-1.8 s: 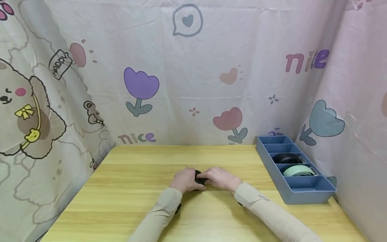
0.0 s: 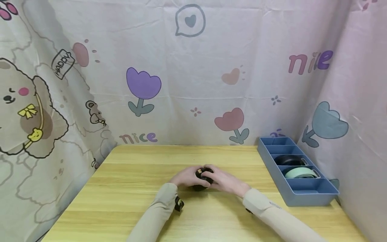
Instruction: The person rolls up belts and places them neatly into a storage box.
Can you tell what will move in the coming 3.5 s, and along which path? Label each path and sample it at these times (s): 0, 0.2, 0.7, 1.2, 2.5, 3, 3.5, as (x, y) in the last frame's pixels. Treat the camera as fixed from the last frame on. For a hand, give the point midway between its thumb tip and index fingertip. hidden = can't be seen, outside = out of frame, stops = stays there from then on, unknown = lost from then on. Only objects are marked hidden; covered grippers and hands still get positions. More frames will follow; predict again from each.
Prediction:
rolled black belt: (204, 179) (207, 178) (230, 177) (265, 171) (303, 183) (303, 185) (306, 186)
left hand: (206, 178) (211, 177) (230, 171) (255, 186) (291, 206) (291, 208) (275, 204)
right hand: (200, 183) (204, 181) (228, 177) (266, 172) (310, 186) (314, 185) (313, 184)

